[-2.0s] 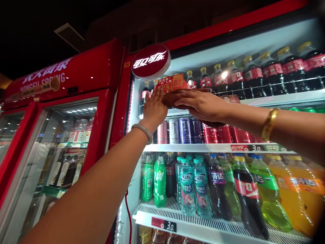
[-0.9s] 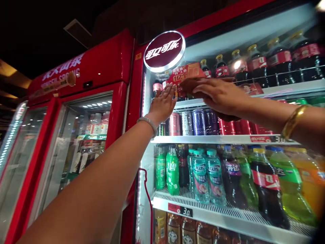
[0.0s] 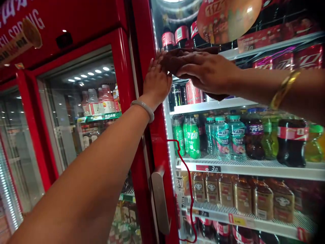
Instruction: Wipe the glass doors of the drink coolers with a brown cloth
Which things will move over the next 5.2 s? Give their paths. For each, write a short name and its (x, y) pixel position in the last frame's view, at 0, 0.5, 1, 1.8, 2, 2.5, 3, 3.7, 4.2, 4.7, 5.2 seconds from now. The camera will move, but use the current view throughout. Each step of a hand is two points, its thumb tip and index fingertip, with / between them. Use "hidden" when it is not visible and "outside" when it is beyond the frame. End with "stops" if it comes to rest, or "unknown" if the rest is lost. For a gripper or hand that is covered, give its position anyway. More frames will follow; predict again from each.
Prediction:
brown cloth: (183, 61) (185, 69) (192, 66) (180, 118) (208, 84) (214, 103) (223, 118) (211, 156) (236, 145) (255, 142) (240, 148)
left hand: (173, 72)/(173, 54) (172, 80)/(170, 65) (171, 95)/(172, 73) (172, 117)/(170, 98) (173, 120)/(170, 101) (184, 143)/(178, 125) (190, 153)/(181, 136) (193, 158)/(191, 144) (217, 149)/(213, 133) (226, 152)/(224, 136) (227, 154)/(227, 136)
right hand: (189, 71)/(175, 66) (186, 84)/(175, 73) (194, 87)/(182, 77) (193, 134)/(173, 127) (210, 109)/(193, 93) (212, 129)/(199, 118) (222, 143)/(211, 132) (228, 173)/(213, 166) (253, 162)/(239, 153) (265, 163)/(260, 154) (249, 170)/(242, 159)

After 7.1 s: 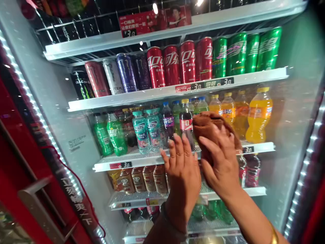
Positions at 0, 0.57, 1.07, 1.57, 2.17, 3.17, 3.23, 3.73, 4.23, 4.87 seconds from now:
brown cloth: (211, 129) (233, 137) (246, 140) (279, 137) (305, 166) (283, 190) (300, 191) (279, 194) (261, 195) (225, 200)
left hand: (188, 155)/(182, 139) (215, 149)/(216, 130) (228, 151)/(232, 130) (257, 152)/(257, 133) (285, 163)/(294, 142) (260, 191)/(261, 172) (256, 192)/(259, 174) (239, 189)/(237, 171) (221, 191)/(223, 174) (190, 198)/(189, 181)
right hand: (205, 155)/(201, 141) (238, 160)/(233, 149) (254, 161)/(246, 152) (273, 160)/(278, 147) (291, 181)/(300, 172) (278, 201)/(280, 192) (286, 202)/(292, 190) (269, 207)/(271, 198) (252, 208)/(252, 199) unknown

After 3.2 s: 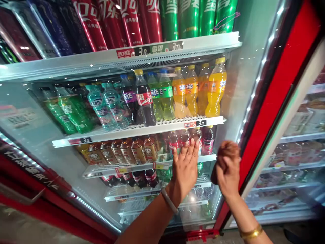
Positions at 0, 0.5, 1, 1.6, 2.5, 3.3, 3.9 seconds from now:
brown cloth: (226, 153) (212, 157) (198, 158) (170, 164) (134, 171) (126, 152) (94, 155)
left hand: (194, 156)/(198, 142) (181, 155)/(178, 140) (167, 158)/(167, 144) (141, 164)/(137, 151) (110, 170)/(105, 157) (95, 172)/(86, 160) (72, 177)/(53, 166)
right hand: (217, 162)/(221, 153) (205, 167)/(205, 160) (191, 168)/(190, 161) unknown

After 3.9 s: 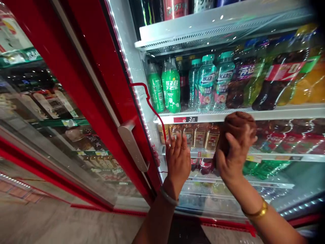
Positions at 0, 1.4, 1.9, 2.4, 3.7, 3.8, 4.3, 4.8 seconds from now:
brown cloth: (235, 130) (189, 157) (200, 160) (205, 161) (229, 176) (227, 172) (226, 175) (227, 179)
left hand: (185, 149)/(184, 136) (171, 169)/(168, 158) (172, 169)/(167, 161) (176, 169)/(173, 165) (197, 172)/(195, 164) (207, 172)/(206, 163) (218, 171)/(218, 161) (219, 172)/(224, 164)
right hand: (217, 148)/(221, 137) (190, 169)/(181, 166) (194, 171)/(192, 169) (196, 171)/(194, 169) (223, 178)/(218, 179) (224, 177)/(222, 174) (226, 178)/(224, 180) (228, 183)/(222, 184)

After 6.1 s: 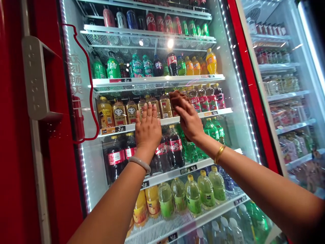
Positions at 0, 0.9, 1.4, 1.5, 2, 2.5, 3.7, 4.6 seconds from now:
brown cloth: (178, 101) (203, 99) (196, 100) (190, 109) (204, 108) (218, 103) (231, 113) (236, 111)
left hand: (158, 121)/(155, 105) (184, 116)/(183, 102) (184, 116)/(183, 103) (184, 117)/(184, 104) (198, 113)/(198, 102) (206, 115)/(202, 102) (225, 120)/(222, 109) (234, 122)/(230, 113)
right hand: (183, 116)/(175, 107) (201, 112)/(199, 98) (197, 113)/(193, 100) (195, 121)/(188, 112) (208, 118)/(202, 110) (217, 114)/(213, 102) (230, 122)/(226, 114) (236, 122)/(232, 113)

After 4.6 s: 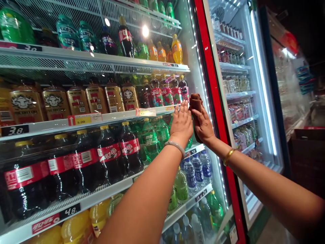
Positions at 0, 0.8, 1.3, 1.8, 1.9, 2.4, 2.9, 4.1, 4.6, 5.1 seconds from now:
brown cloth: (196, 106) (198, 116) (206, 120) (203, 117) (203, 113) (200, 98) (191, 80) (215, 72) (217, 71) (230, 64)
left hand: (192, 119)/(190, 108) (191, 128)/(191, 115) (189, 134)/(190, 121) (187, 136)/(188, 122) (186, 137)/(189, 122) (185, 128)/(188, 117) (177, 95)/(182, 79) unknown
right hand: (196, 119)/(192, 109) (195, 131)/(194, 119) (203, 130)/(204, 119) (199, 129)/(200, 120) (198, 122)/(201, 114) (194, 104)/(198, 99) (189, 88)/(186, 80) (214, 80)/(213, 71) (222, 72)/(219, 69) (235, 68)/(234, 59)

